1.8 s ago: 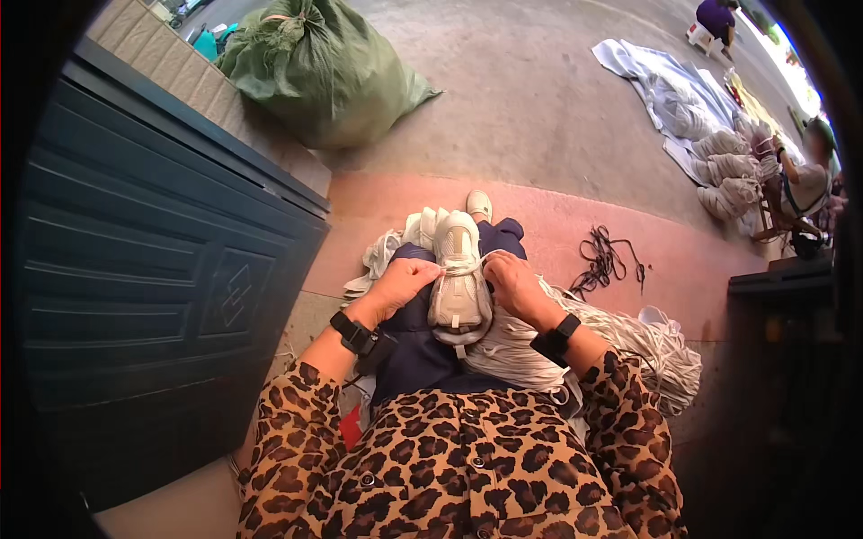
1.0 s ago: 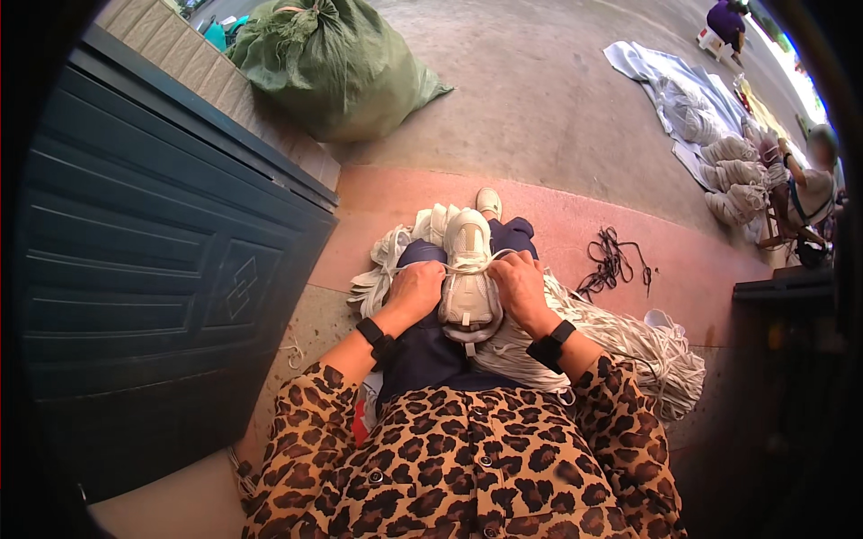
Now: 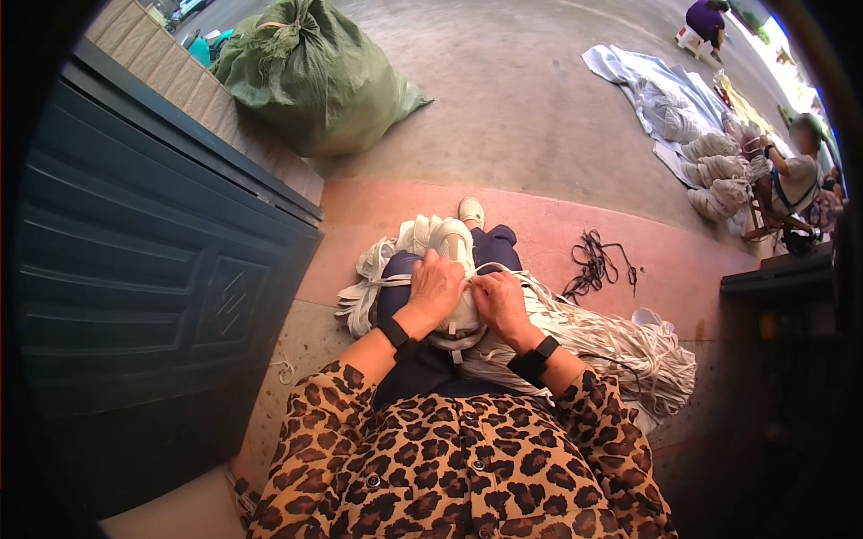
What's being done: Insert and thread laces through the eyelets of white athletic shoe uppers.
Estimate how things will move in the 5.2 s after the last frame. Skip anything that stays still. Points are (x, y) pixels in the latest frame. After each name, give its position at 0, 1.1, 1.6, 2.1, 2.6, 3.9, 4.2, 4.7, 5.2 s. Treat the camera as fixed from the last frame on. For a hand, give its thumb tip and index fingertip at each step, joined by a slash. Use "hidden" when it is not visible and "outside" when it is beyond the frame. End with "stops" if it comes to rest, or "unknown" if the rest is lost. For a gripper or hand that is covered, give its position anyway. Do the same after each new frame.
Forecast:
flat white shoelace: (465, 278) (456, 277) (443, 273) (449, 282) (458, 278) (455, 279) (455, 280) (455, 280) (464, 280)
left hand: (463, 280)/(458, 273) (433, 268)/(434, 256) (430, 269)/(433, 254) (434, 265)/(440, 254) (305, 180)/(302, 201) (424, 289)/(422, 288) (429, 290)/(429, 289) (434, 305)/(431, 291) (457, 282)/(453, 276)
right hand: (477, 287)/(476, 285) (651, 185)/(640, 183) (447, 289)/(451, 285) unknown

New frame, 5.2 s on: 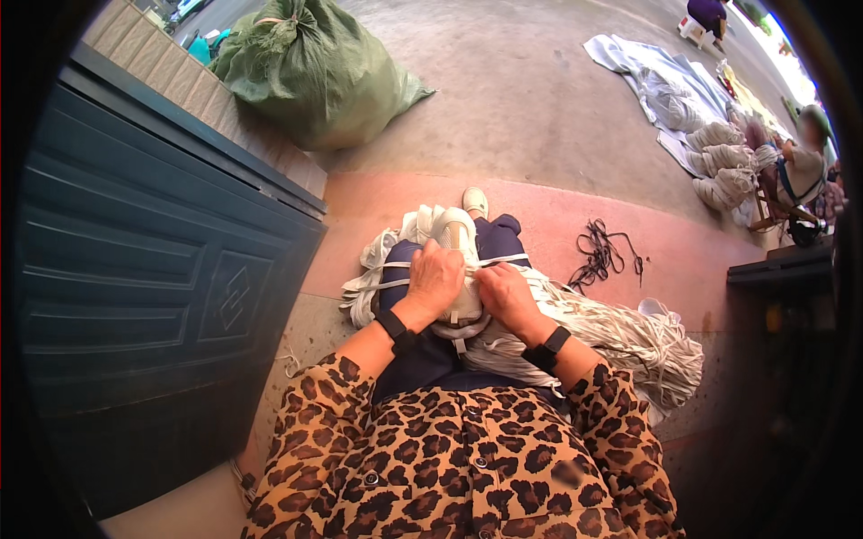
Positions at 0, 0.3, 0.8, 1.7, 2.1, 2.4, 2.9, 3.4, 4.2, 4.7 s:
flat white shoelace: (467, 268) (460, 265) (459, 265) (456, 265) (453, 273) (460, 276) (449, 272) (452, 272) (462, 271) (460, 268)
left hand: (460, 270)/(455, 265) (452, 248)/(447, 249) (453, 257)/(454, 251) (431, 257)/(436, 248) (437, 260)/(444, 259) (451, 271)/(454, 270) (288, 169)/(300, 176) (273, 212)/(278, 205) (452, 287)/(452, 286) (460, 284)/(453, 283)

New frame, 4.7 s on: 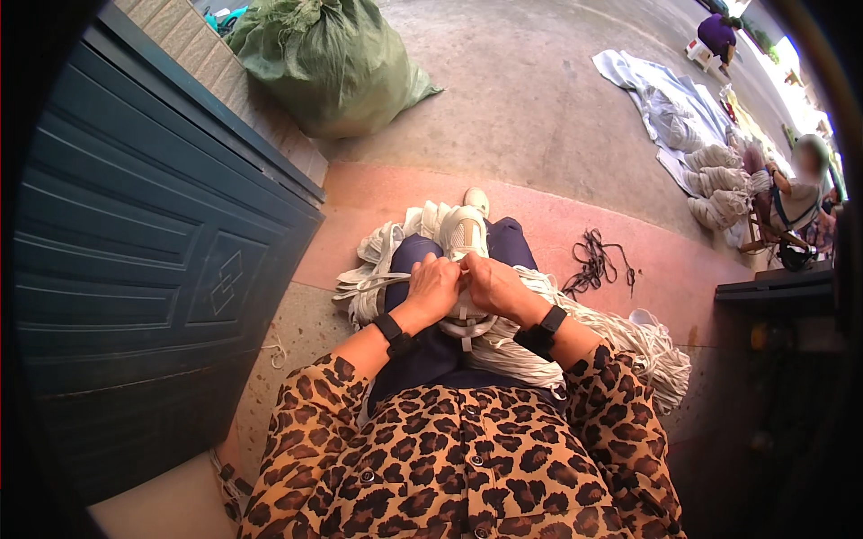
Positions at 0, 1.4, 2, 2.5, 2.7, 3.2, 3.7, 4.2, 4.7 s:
left hand: (461, 282)/(454, 281) (448, 273)/(442, 274) (456, 276)/(456, 272) (463, 278)/(459, 273) (464, 271)/(459, 270) (403, 241)/(406, 247) (226, 215)/(229, 219) (398, 254)/(404, 257) (439, 272)/(438, 270)
right hand: (470, 279)/(468, 266) (489, 264)/(485, 262) (474, 263)/(471, 260) (461, 244)/(459, 225) (485, 288)/(488, 280) (534, 282)/(526, 273) (671, 294)/(669, 290) (482, 274)/(473, 263) (490, 277)/(491, 261)

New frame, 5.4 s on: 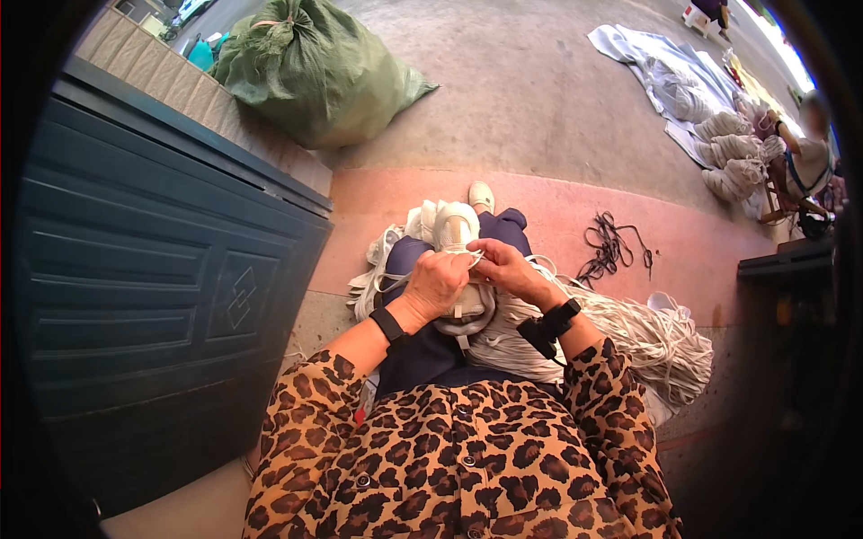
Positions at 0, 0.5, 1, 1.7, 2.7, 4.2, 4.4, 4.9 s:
flat white shoelace: (467, 261) (456, 267) (461, 273) (461, 271) (461, 269) (446, 279) (459, 270) (460, 267)
left hand: (465, 270)/(466, 263) (427, 283)/(427, 276) (258, 216)/(268, 224) (426, 290)/(429, 287) (441, 278)/(435, 277) (447, 252)/(451, 239) (432, 269)/(439, 254) (438, 274)/(440, 253)
right hand: (474, 263)/(467, 251) (473, 276)/(467, 261) (501, 290)/(503, 297) (497, 283)/(502, 279) (492, 279)/(497, 278) (724, 150)/(713, 180) (473, 276)/(475, 271) (455, 292)/(457, 287)

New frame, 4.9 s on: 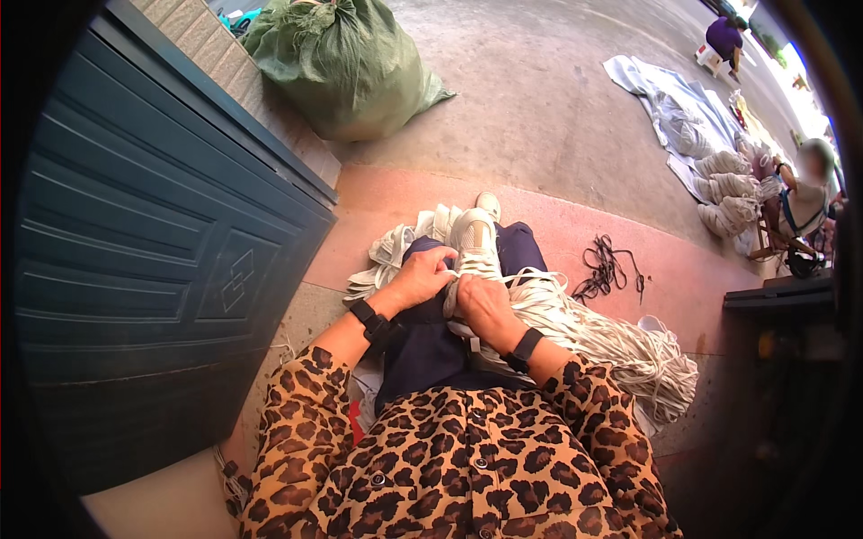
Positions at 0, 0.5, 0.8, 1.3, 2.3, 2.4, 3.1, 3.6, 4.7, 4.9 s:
left hand: (452, 275)/(455, 256) (456, 265)/(456, 251) (484, 268)/(486, 253) (316, 140)/(330, 142) (442, 284)/(436, 287) (441, 283)/(434, 286) (448, 294)/(439, 291) (470, 283)/(467, 281) (431, 282)/(431, 281) (434, 286)/(436, 284)
right hand: (465, 295)/(468, 290) (468, 306)/(470, 308) (746, 127)/(747, 158) (765, 179)/(755, 184) (498, 288)/(499, 288) (498, 291)/(498, 288) (500, 295)/(508, 292) (504, 299)/(499, 292) (460, 299)/(466, 296) (458, 303)/(465, 298)

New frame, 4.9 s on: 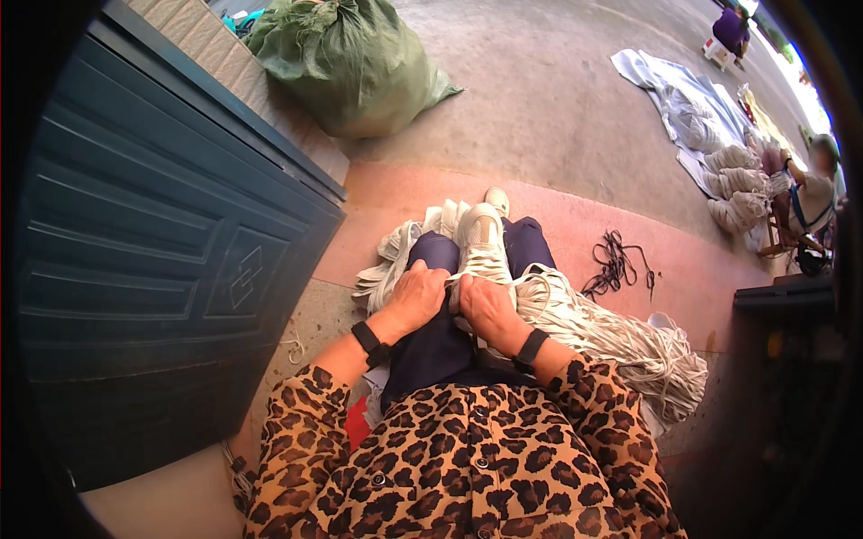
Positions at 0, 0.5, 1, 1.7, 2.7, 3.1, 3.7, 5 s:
flat white shoelace: (481, 268) (502, 274) (491, 271) (487, 274) stops
left hand: (441, 282)/(443, 280) (495, 273)/(498, 265) (511, 259)/(514, 266) (463, 280)/(456, 282) (386, 216)/(390, 224) (446, 292)/(445, 292) (450, 292)/(450, 291) (440, 233)/(441, 229)
right hand: (465, 299)/(473, 294) (642, 231)/(637, 269) (534, 225)/(538, 260) (645, 211)/(634, 251) (522, 301)/(518, 304) (512, 293)/(516, 295) (509, 289)/(514, 288) (520, 231)/(522, 215)

